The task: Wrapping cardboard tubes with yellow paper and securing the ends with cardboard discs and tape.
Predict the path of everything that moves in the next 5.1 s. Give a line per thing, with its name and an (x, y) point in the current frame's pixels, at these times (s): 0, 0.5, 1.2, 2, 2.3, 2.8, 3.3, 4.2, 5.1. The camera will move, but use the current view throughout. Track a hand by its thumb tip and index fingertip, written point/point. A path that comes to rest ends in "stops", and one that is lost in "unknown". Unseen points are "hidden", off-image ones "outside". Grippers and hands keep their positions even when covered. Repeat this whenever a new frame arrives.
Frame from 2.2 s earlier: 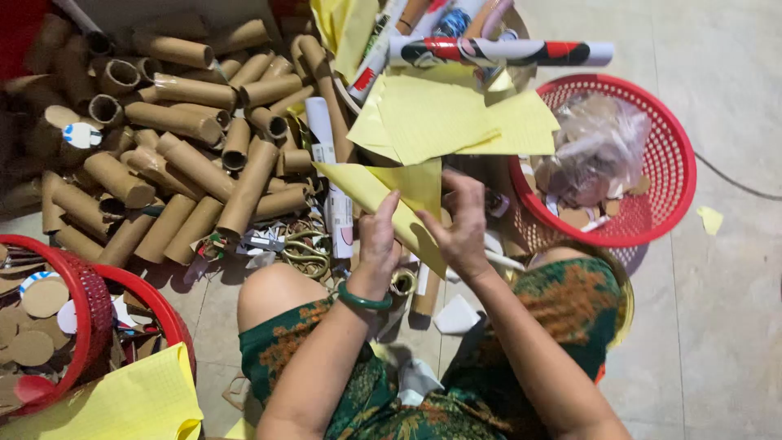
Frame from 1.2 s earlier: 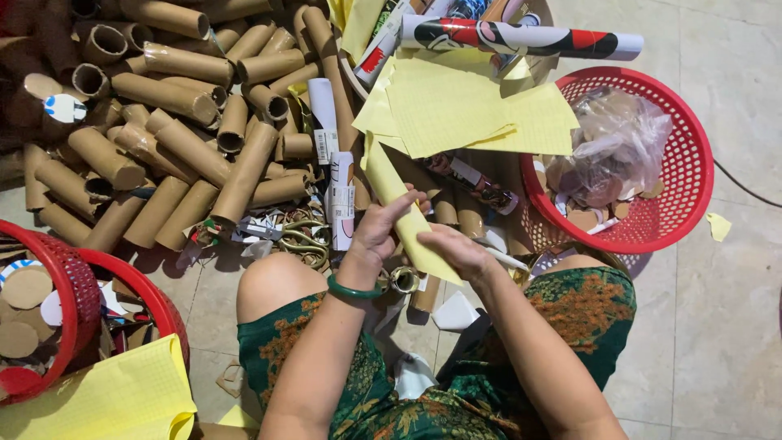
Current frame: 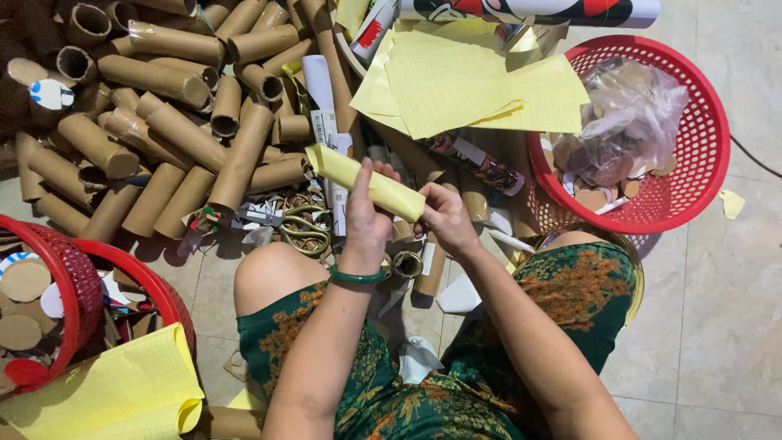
yellow paper sheet wrap: (367, 183) (303, 165) (314, 142) (422, 185) (465, 197) (482, 229) (480, 246) stops
cardboard tube with white label: hidden (392, 196) (390, 187) (424, 209) (463, 218) (481, 236) (479, 249) stops
left hand: (366, 163)/(372, 166) (305, 143)/(313, 150) (346, 134)/(323, 133) (439, 204)/(428, 183) (477, 225)/(464, 191) (480, 251)/(479, 217) (474, 261)/(485, 228) (470, 236)/(471, 229) (466, 235)/(464, 232)
right hand: (414, 199)/(416, 203) (396, 180)/(402, 180) (403, 214)/(396, 174) (421, 223)/(430, 186) (458, 232)/(469, 197) (497, 227)/(500, 208) (481, 236)/(481, 231) (471, 249)/(478, 233) (492, 231)/(492, 226)

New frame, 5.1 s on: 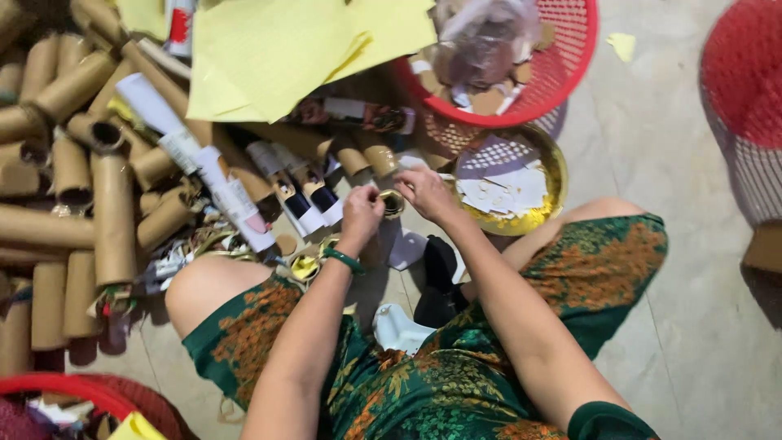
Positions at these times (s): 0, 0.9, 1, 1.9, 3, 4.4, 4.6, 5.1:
cardboard tube with white label: (390, 205) (664, 262) (635, 264) (620, 222) (372, 192) hidden hidden (382, 143)
orange tape dispenser: hidden (639, 292) (595, 267) (579, 245) (419, 153) (479, 162) stops
left hand: (380, 197)/(377, 195) (619, 245)/(620, 236) (595, 249)/(597, 243) (589, 201)/(586, 199) (364, 192)/(359, 189) (422, 105)/(425, 92) (424, 79)/(422, 73) (412, 95)/(400, 63)
right hand: (398, 186)/(397, 179) (649, 250)/(648, 239) (588, 258)/(594, 246) (566, 263)/(597, 245) (440, 168)/(431, 139) (497, 176)/(497, 153) stops

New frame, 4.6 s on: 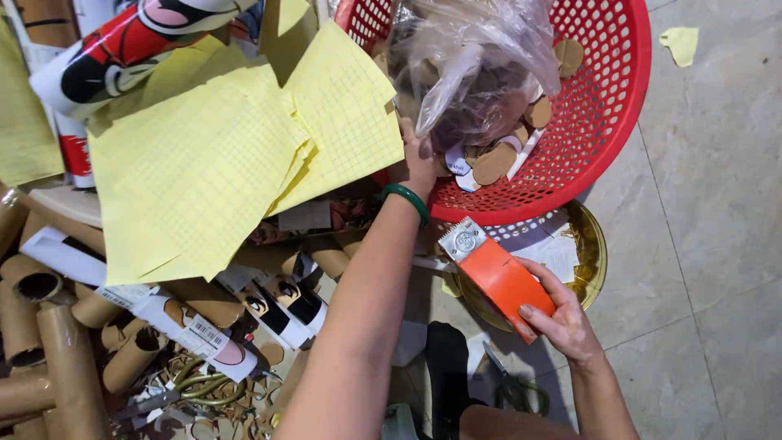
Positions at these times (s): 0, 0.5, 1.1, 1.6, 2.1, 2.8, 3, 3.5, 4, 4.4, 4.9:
cardboard tube with white label: hidden (365, 322) (361, 334) (364, 334) (358, 308) (358, 308) (358, 308) (358, 308) (358, 308) (358, 308) (373, 298)
orange tape dispenser: (499, 276) (492, 272) (457, 315) (457, 336) (436, 367) (417, 374) (419, 374) (418, 371) (415, 384) (466, 345) (420, 318)
brown cardboard disc: hidden (387, 218) (364, 312) (366, 321) (357, 309) stops
left hand: (423, 134)/(420, 124) (400, 238)/(380, 197) (370, 339)/(339, 301) (378, 349)/(339, 312) (359, 340)/(376, 327) (355, 344)/(384, 333) (359, 356)/(389, 340) (349, 337)/(355, 333) (353, 336)/(357, 329) (315, 326)/(317, 323) (349, 292)/(343, 288)
right hand: (523, 309)/(519, 265) (521, 306)/(514, 259) (490, 344)/(470, 297) (489, 368)/(464, 318) (473, 400)/(439, 343) (460, 405)/(421, 349) (463, 406)/(421, 350) (460, 404)/(423, 348) (466, 415)/(422, 356) (498, 369)/(458, 315) (445, 342)/(419, 296)

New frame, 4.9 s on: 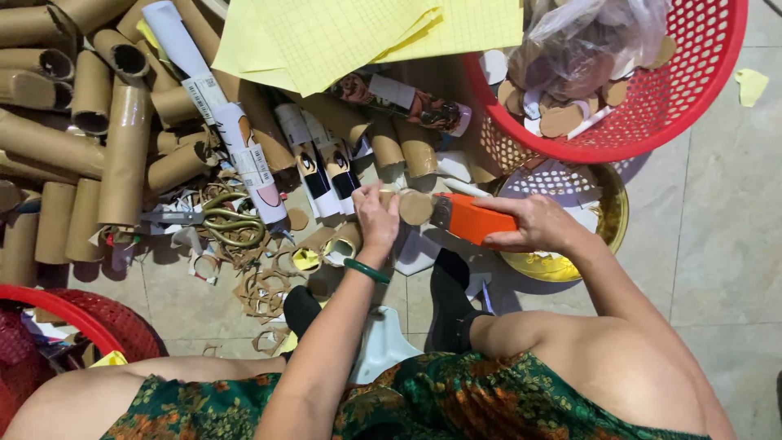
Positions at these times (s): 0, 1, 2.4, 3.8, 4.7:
cardboard tube with white label: (414, 213) (404, 200) (407, 205) (486, 262) (435, 191)
orange tape dispenser: (474, 218) (494, 203) (457, 214) (505, 174) (506, 185)
brown cardboard disc: (415, 208) (406, 194) (405, 197) (456, 198) (428, 160)
cardboard tube with yellow lining: (383, 216) (383, 216) (383, 216) (383, 216) (401, 233)
left hand: (396, 199)/(390, 195) (416, 206)/(390, 150) (427, 198)/(409, 174) (490, 227)/(505, 221) (389, 193)/(386, 183)
right hand: (489, 244)/(477, 202) (519, 228)/(505, 181) (468, 237)/(462, 196) (519, 203)/(529, 163) (518, 209)/(529, 173)

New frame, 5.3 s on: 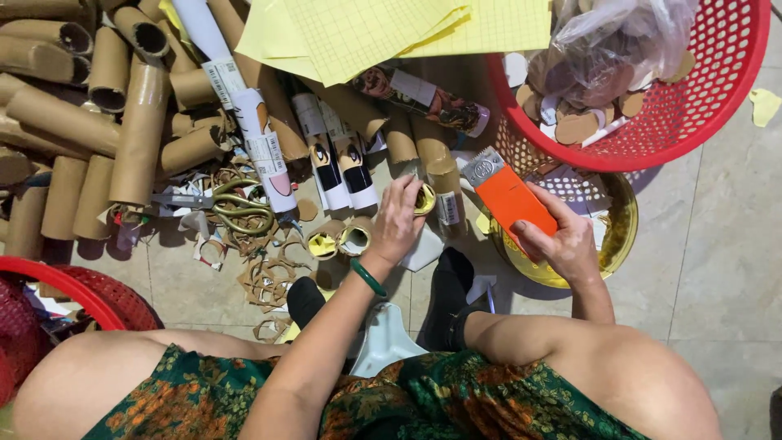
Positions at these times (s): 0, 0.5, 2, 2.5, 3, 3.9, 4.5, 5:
orange tape dispenser: (510, 199) (502, 204) hidden (398, 145) (357, 241) (377, 256) (530, 218) (654, 191)
cardboard tube with yellow lining: (422, 202) (415, 201) hidden hidden hidden hidden (457, 208) (457, 208)
small red basket of cardboard discs: (15, 330) (15, 330) (15, 330) outside (36, 303) (163, 170) (368, 62) (481, 40)
left hand: (423, 211)/(418, 181) (414, 216)/(411, 172) (114, 277)/(101, 270) (54, 288)/(95, 283) (107, 287)/(129, 278) (250, 217)/(252, 215) (359, 162)/(361, 161) (428, 140)/(430, 141)

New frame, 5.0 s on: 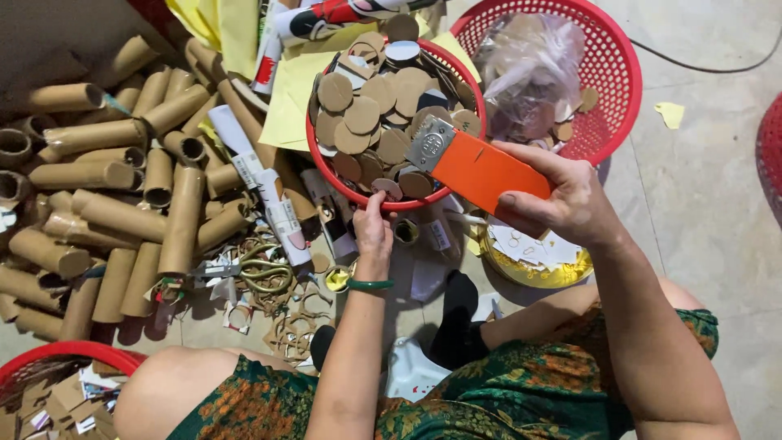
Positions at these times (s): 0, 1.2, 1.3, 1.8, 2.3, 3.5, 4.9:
orange tape dispenser: (479, 169) (491, 155) (491, 155) (495, 158) (495, 160) (503, 155) (460, 210)
small red basket of cardboard discs: (393, 122) (411, 75) (414, 77) (412, 67) (420, 78) (427, 66) (393, 96)
left hand: (379, 193)/(381, 194) (392, 136)/(391, 141) (393, 138)/(392, 143) (395, 131)/(389, 135) (406, 145)/(398, 148) (435, 145)/(424, 124) (372, 233)/(367, 231)
right hand: (505, 201)/(500, 150) (505, 182)/(509, 141) (506, 181)/(509, 141) (509, 186)/(512, 146) (508, 186)/(513, 147) (516, 181)/(522, 142) (478, 220)/(466, 194)

